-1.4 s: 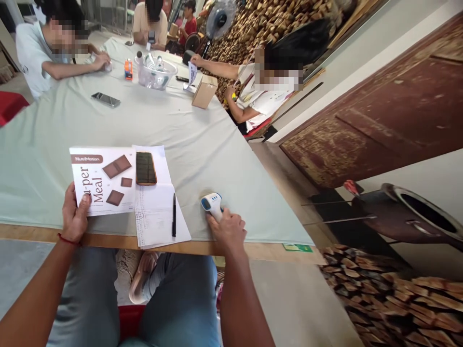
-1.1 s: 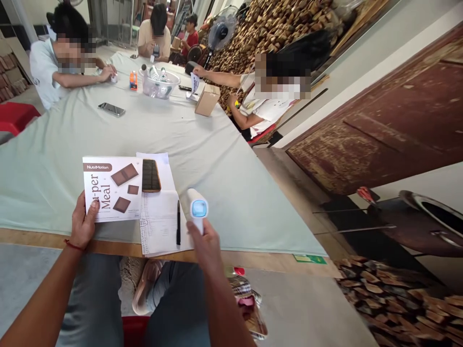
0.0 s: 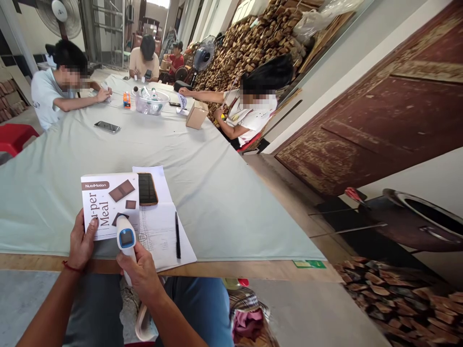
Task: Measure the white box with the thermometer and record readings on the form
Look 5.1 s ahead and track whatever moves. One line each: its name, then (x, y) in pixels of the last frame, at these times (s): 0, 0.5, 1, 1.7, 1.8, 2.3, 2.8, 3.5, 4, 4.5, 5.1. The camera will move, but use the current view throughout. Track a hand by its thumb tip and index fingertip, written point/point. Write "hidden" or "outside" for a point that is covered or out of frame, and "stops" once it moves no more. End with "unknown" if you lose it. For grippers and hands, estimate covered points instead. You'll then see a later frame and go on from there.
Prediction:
white Super Meal box: (110, 204) (110, 204) (106, 201) (88, 192) (85, 192) (90, 193) (96, 189) (99, 190) stops
white and blue infrared thermometer: (127, 242) (125, 244) (183, 235) (223, 222) (224, 222) (225, 234) stops
black pen: (177, 235) (177, 235) (177, 235) (177, 235) (177, 235) (178, 222) (203, 263) (183, 265) stops
left hand: (95, 218)/(91, 208) (95, 218)/(92, 207) (94, 217)/(91, 208) (86, 217)/(67, 201) (85, 218)/(61, 202) (90, 214)/(76, 199) (97, 215)/(83, 202) stops
right hand: (118, 256)/(121, 253) (116, 258)/(120, 254) (172, 244)/(167, 244) (219, 232)/(227, 225) (218, 230)/(227, 222) (179, 227)/(175, 217) (191, 247)/(179, 238) (159, 256)/(158, 259) stops

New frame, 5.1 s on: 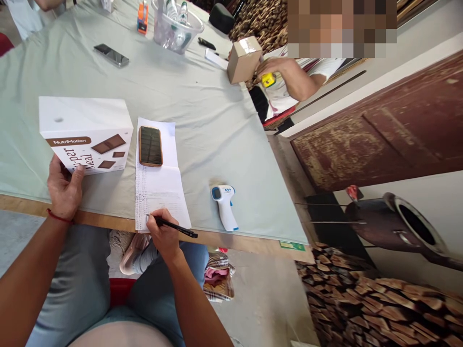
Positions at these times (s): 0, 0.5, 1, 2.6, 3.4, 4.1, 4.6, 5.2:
white Super Meal box: (88, 133) (87, 134) (87, 133) (98, 140) (97, 145) (96, 141) (95, 142) (91, 139)
white and blue infrared thermometer: (224, 205) (224, 205) (224, 205) (223, 193) (123, 199) (120, 197) (120, 196) (134, 199)
black pen: (173, 227) (175, 226) (179, 229) (173, 192) stops
left hand: (85, 168)/(68, 149) (85, 167)/(69, 150) (85, 167)/(69, 150) (97, 172)/(77, 154) (84, 163)/(84, 164) (83, 162)/(85, 163) (83, 163)/(84, 162) (77, 161)/(78, 160)
right hand: (152, 216)/(150, 221) (153, 216)/(151, 221) (155, 216)/(153, 220) (210, 199)/(225, 194) (113, 206)/(112, 201) (111, 205)/(111, 198) (111, 206)/(111, 201) (123, 212)/(118, 208)

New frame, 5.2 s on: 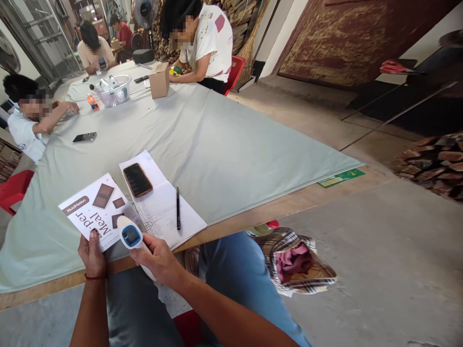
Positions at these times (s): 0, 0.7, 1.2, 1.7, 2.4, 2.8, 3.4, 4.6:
white Super Meal box: (94, 211) (84, 203) (86, 204) (89, 207) stops
white and blue infrared thermometer: (133, 239) (219, 178) (229, 194) stops
black pen: (178, 208) (178, 208) (173, 206) (194, 233) (188, 236) stops
left hand: (93, 231)/(96, 228) (99, 224)/(79, 219) (102, 225)/(81, 219) (103, 231)/(72, 232) (167, 259)/(165, 252) stops
right hand: (129, 254)/(129, 252) (215, 187)/(222, 175) (181, 202)/(178, 203) (173, 238)/(172, 236) (170, 243)/(173, 245) stops

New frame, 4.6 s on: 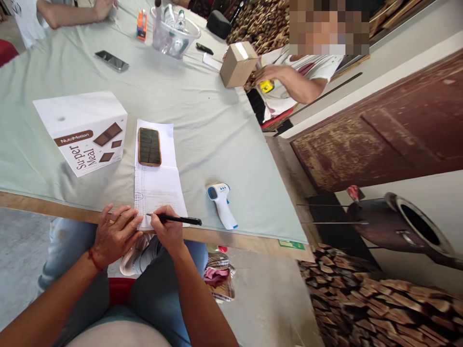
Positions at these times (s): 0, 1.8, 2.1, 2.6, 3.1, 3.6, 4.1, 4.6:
white Super Meal box: (84, 130) hidden (83, 136) (105, 148) (105, 149) (105, 150) (82, 129) (84, 130)
white and blue infrared thermometer: (221, 204) (215, 189) (215, 188) (129, 193) (122, 190) (123, 192) (170, 187) (218, 190)
black pen: (175, 219) (183, 189) stops
right hand: (154, 215)/(155, 218) (206, 196)/(214, 187) (206, 194)/(208, 190) (121, 202)/(126, 210) (114, 198)/(113, 198) (114, 198)/(115, 202) (166, 198)/(167, 186) (206, 194)/(212, 186)

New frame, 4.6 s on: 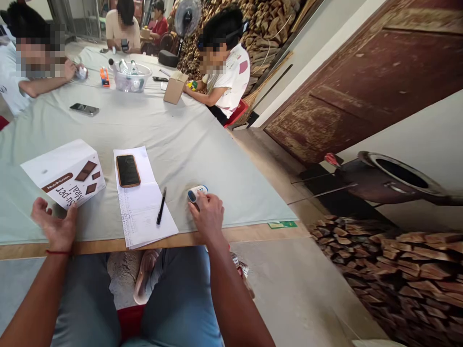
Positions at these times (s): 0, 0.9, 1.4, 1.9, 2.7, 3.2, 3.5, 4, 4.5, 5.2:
white Super Meal box: (68, 177) (70, 178) (70, 178) (70, 178) (70, 178) (70, 178) (70, 178) (70, 178) (66, 179) (78, 185)
white and blue infrared thermometer: (199, 196) (199, 210) (199, 210) (199, 210) (199, 210) (199, 210) (199, 210) (199, 210) (196, 202) (100, 218)
black pen: (161, 206) (162, 241) (154, 242) (156, 242) (156, 243) (160, 242) (157, 242) (160, 213) stops
right hand: (190, 203)/(193, 194) (147, 238)/(144, 236) (144, 240)/(142, 244) (144, 240)/(142, 245) (145, 239)/(144, 244) (146, 239)/(146, 244) (146, 238)/(145, 245) (174, 205)/(165, 194) (195, 208)/(201, 205) (105, 226)/(110, 233)

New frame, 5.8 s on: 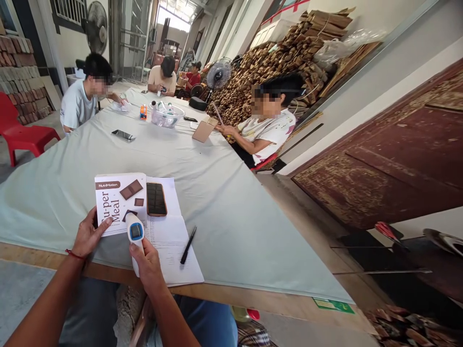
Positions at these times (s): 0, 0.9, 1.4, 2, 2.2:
white Super Meal box: (121, 202) (106, 190) (105, 188) (106, 188) hidden
white and blue infrared thermometer: (136, 237) (228, 242) (220, 260) (231, 237) (234, 239)
left hand: (112, 218)/(105, 206) (106, 213)/(88, 199) (106, 210)/(92, 198) (106, 209)/(91, 198) unknown
right hand: (130, 244)/(126, 245) (227, 248)/(230, 241) (203, 266)/(198, 248) (222, 245)/(224, 238) (224, 246)/(226, 238)

